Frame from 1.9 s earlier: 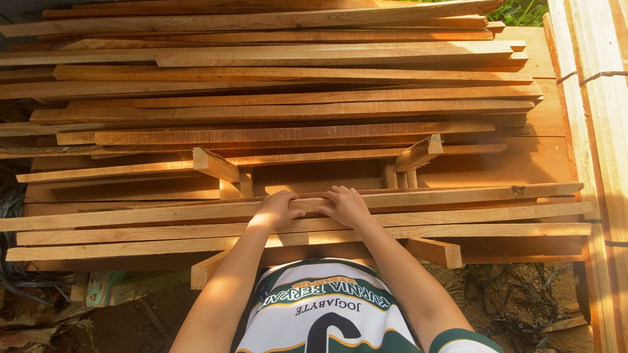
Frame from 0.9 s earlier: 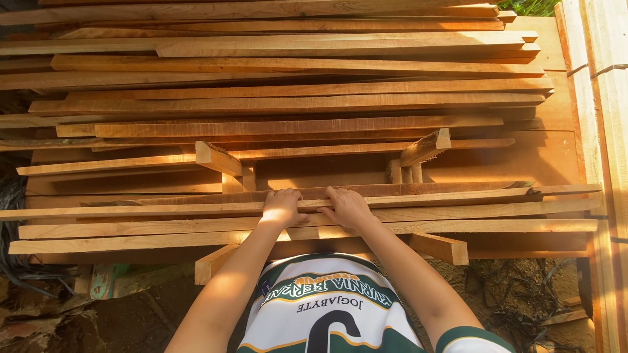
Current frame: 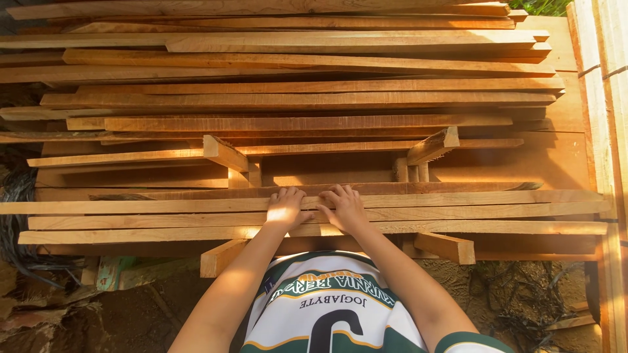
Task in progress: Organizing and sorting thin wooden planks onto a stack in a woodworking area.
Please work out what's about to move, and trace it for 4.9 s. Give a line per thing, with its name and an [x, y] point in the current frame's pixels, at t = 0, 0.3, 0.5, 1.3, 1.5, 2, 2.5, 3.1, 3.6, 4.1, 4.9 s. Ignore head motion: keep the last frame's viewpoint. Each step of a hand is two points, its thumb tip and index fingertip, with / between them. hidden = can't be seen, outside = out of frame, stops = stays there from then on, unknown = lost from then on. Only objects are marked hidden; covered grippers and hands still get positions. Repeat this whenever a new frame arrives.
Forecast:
left hand: [312, 214]/[304, 196] [306, 214]/[304, 199] [313, 233]/[303, 196] [306, 239]/[301, 194] [307, 238]/[302, 194] [307, 241]/[302, 194] [307, 242]/[301, 196] [306, 240]/[301, 195] [308, 244]/[302, 196] [301, 241]/[301, 196] [320, 230]/[303, 198]
right hand: [320, 206]/[322, 196] [319, 207]/[322, 197] [320, 206]/[322, 196] [317, 201]/[326, 180] [315, 189]/[325, 182] [313, 189]/[324, 186] [308, 194]/[325, 190] [308, 194]/[325, 190] [325, 231]/[327, 197] [333, 242]/[328, 196] [313, 197]/[326, 183]

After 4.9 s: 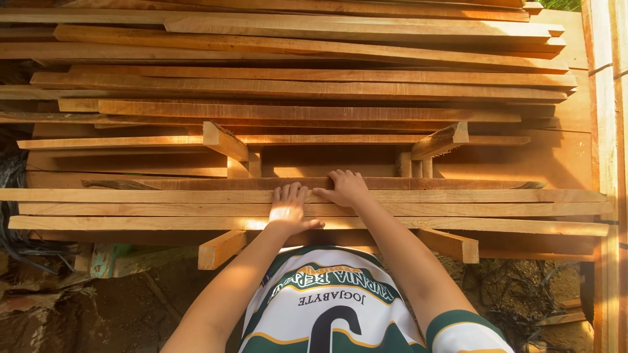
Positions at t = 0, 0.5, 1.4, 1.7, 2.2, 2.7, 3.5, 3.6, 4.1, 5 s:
pale wooden plank with tapered end: hidden hidden hidden hidden hidden hidden outside outside outside [320, 70]
left hand: [322, 223]/[305, 190] [319, 223]/[309, 192] [314, 212]/[313, 192] [314, 206]/[313, 194] [322, 210]/[313, 191] [324, 210]/[312, 190] [325, 71]/[321, 70] [313, 29]/[309, 25] outside [270, 81]/[264, 68]
right hand: [316, 189]/[329, 175] [315, 188]/[329, 178] [318, 190]/[328, 174] [324, 180]/[330, 180] [320, 183]/[335, 182] [321, 184]/[334, 182] [354, 41]/[359, 37] [353, 11]/[360, 4] outside [352, 75]/[366, 53]

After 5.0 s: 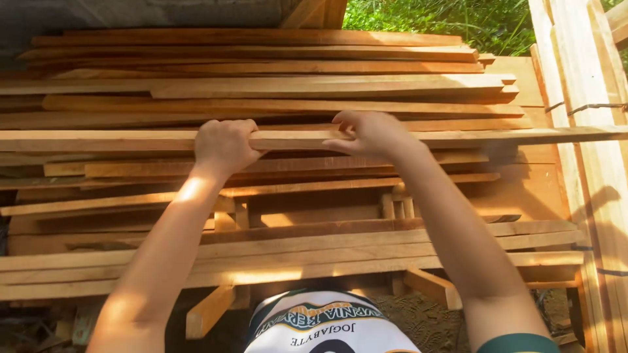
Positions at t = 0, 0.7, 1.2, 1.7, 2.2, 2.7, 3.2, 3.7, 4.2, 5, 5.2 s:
pale wooden plank with tapered end: [299, 140] [298, 230] [306, 234] [312, 237] [312, 236] [315, 234] [313, 236] [314, 238] [310, 241] [312, 241] [312, 253]
left hand: [255, 148]/[248, 137] [294, 238]/[275, 220] [297, 241]/[285, 231] [295, 249]/[285, 234] [294, 254]/[286, 233] [294, 252]/[287, 229] [293, 251]/[287, 229] [295, 251]/[288, 233] [294, 251]/[288, 234] [294, 250]/[288, 232] [301, 264]/[296, 242]
right hand: [328, 145]/[340, 122] [337, 239]/[338, 219] [327, 242]/[331, 226] [329, 244]/[332, 229] [327, 242]/[331, 229] [327, 242]/[332, 227] [323, 246]/[326, 228] [320, 249]/[324, 232] [319, 248]/[324, 234] [324, 251]/[327, 236] [325, 263]/[328, 248]

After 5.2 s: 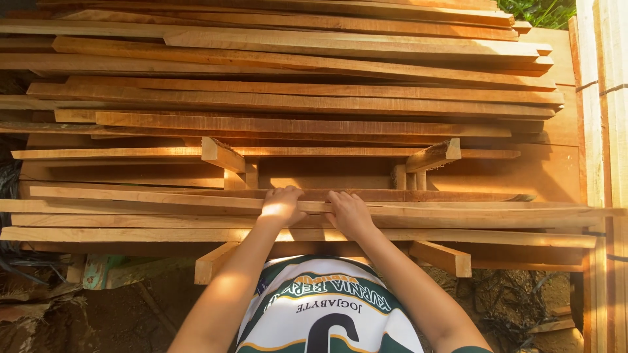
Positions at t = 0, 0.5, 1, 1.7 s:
pale wooden plank with tapered end: [316, 206] [314, 230] [310, 233] [304, 237]
left hand: [304, 217]/[299, 196] [302, 244]/[302, 225] [301, 245]/[302, 226] [306, 247]/[305, 227]
right hand: [328, 217]/[332, 202] [323, 245]/[325, 228] stops

